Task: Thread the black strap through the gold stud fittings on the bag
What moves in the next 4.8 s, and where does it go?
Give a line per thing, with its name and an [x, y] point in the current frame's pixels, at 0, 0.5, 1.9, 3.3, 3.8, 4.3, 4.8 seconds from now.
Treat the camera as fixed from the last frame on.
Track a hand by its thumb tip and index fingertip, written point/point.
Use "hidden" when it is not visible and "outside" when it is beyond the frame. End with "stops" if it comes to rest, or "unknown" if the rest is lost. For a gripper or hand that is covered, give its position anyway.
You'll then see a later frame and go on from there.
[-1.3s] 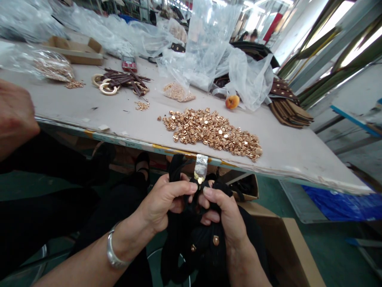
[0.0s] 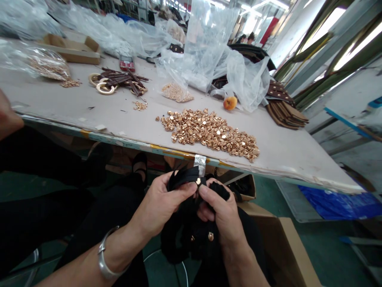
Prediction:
black zipper strap bundle with gold fittings: [204, 233] [210, 223] [211, 190] [195, 237] [194, 239] [203, 235] [202, 239]
black zipper straps: [179, 199] [178, 201] [169, 177] [169, 211] [171, 213] [173, 209] [172, 215]
left hand: [201, 184]/[193, 187] [201, 177]/[194, 185] [186, 176]/[181, 184] [185, 185]/[190, 200] [193, 200]/[188, 203] [195, 210]/[188, 210] [187, 179]/[189, 194]
right hand: [200, 185]/[203, 195] [199, 177]/[204, 186] [198, 143]/[202, 144] [197, 196]/[195, 192] [198, 190]/[196, 187] [197, 191]/[199, 177] [204, 191]/[202, 188]

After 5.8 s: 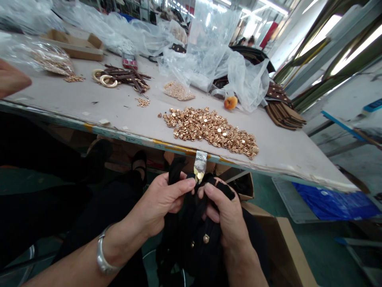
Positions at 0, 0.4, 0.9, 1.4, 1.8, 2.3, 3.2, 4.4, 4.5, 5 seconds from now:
black zipper strap bundle with gold fittings: [203, 233] [202, 228] [202, 225] [202, 224] stops
black zipper straps: [172, 211] [172, 210] [173, 207] [173, 205] [173, 204] [173, 204] [174, 204] [170, 200] [170, 200] [172, 203]
left hand: [201, 180]/[188, 187] [199, 183]/[187, 186] [202, 181]/[188, 183] [199, 180]/[186, 180] stops
right hand: [205, 184]/[203, 196] [203, 186]/[209, 191] stops

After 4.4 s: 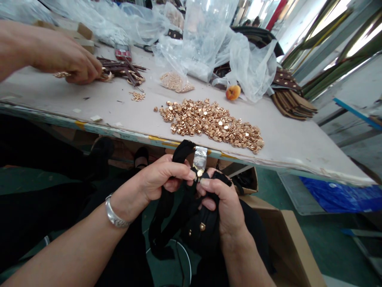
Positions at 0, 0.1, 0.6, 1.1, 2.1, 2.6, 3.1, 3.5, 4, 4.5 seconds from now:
black zipper strap bundle with gold fittings: [202, 223] [201, 223] [202, 223] [202, 221] [202, 222] [202, 224] [203, 219] [209, 217] [206, 222] [206, 223]
black zipper straps: [167, 199] [167, 199] [169, 203] [174, 203] [171, 204] [169, 208] [173, 204] [174, 202] [172, 206] [172, 207]
left hand: [194, 177]/[186, 178] [194, 175]/[185, 177] [199, 176]/[186, 177] [200, 175]/[188, 178] [199, 173]/[186, 183] [197, 177]/[181, 185] [199, 175]/[186, 181] [199, 174]/[192, 183] [197, 173]/[186, 180] [197, 174]/[185, 181]
right hand: [202, 182]/[208, 188] [202, 181]/[208, 187] [202, 181]/[208, 188] [199, 178]/[205, 186] [199, 175]/[204, 188] [199, 180]/[207, 188] [198, 175]/[206, 184] [203, 169]/[206, 180] [199, 181]/[206, 184] [199, 183]/[205, 186]

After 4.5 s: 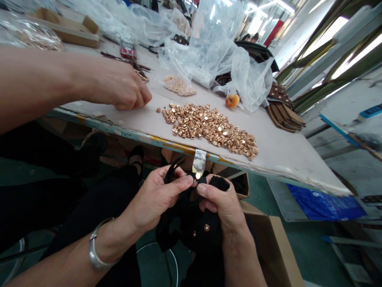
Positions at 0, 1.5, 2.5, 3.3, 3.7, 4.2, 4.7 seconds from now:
black zipper strap bundle with gold fittings: [203, 225] [212, 188] [199, 198] [193, 222] [196, 219] [204, 237] [203, 237]
black zipper straps: [171, 207] [189, 188] [166, 166] [169, 184] [171, 183] [169, 215] [179, 186]
left hand: [197, 176]/[184, 182] [209, 203]/[201, 199] [182, 170]/[184, 181] [188, 192]/[183, 196] [193, 189]/[187, 192] [193, 178]/[194, 201] [196, 184]/[190, 195]
right hand: [198, 185]/[203, 189] [200, 152]/[204, 161] [200, 165]/[200, 165] [194, 178]/[192, 182] [195, 172]/[196, 172] [196, 189]/[199, 193] [196, 193]/[195, 194]

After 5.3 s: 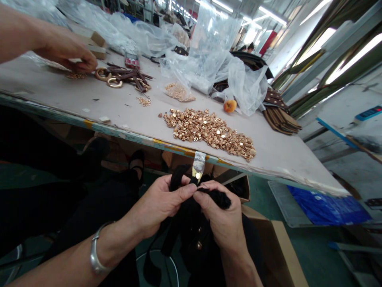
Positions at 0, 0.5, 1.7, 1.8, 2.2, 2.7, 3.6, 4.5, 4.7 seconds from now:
black zipper strap bundle with gold fittings: [200, 231] [200, 232] [198, 223] [197, 223] [201, 223] [205, 215] [208, 190] [202, 196] [202, 198]
black zipper straps: [174, 209] [168, 209] [170, 204] [170, 204] [173, 201] [177, 202] [172, 172] [167, 161] [168, 163]
left hand: [200, 184]/[190, 189] [196, 180]/[184, 184] [198, 178]/[188, 180] [199, 177]/[189, 180] [197, 179]/[185, 184] [197, 168]/[190, 182] [194, 168]/[188, 182] [184, 162]/[183, 172] [186, 165]/[184, 174]
right hand: [195, 192]/[198, 192] [202, 185]/[207, 194] [199, 181]/[202, 189] [198, 180]/[201, 188] [198, 180]/[203, 188] [198, 172]/[202, 180] [196, 142]/[197, 145] [193, 139]/[193, 144] [198, 145]/[195, 145]

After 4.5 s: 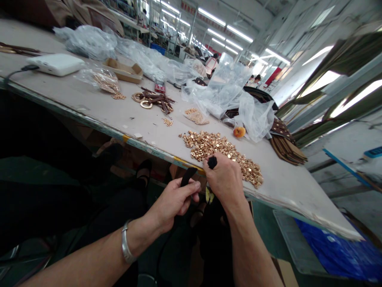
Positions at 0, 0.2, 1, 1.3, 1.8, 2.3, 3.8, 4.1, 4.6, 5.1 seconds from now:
black zipper strap bundle with gold fittings: [214, 217] [216, 219] [207, 237] [215, 242] [213, 246] [212, 245] [216, 245] [217, 241] [216, 242] [218, 221]
black zipper straps: [186, 179] [187, 180] [190, 195] [196, 208] [198, 222] [198, 232] [196, 228] [197, 227] [201, 224] [202, 215]
left hand: [202, 182]/[198, 191] [203, 185]/[200, 193] [203, 198]/[201, 208] [207, 217]/[206, 230] [211, 209]/[206, 214] [215, 207]/[204, 212] [216, 199]/[203, 201] [216, 196]/[205, 200] [214, 196]/[203, 201] [210, 186]/[203, 200]
right hand: [209, 161]/[208, 165] [216, 169]/[212, 167] [213, 202]/[209, 196] [211, 202]/[214, 193] [213, 213]/[211, 213] [211, 213]/[213, 213] [215, 201]/[214, 212] [215, 197]/[215, 209] [215, 195]/[216, 203] [221, 176]/[221, 184]

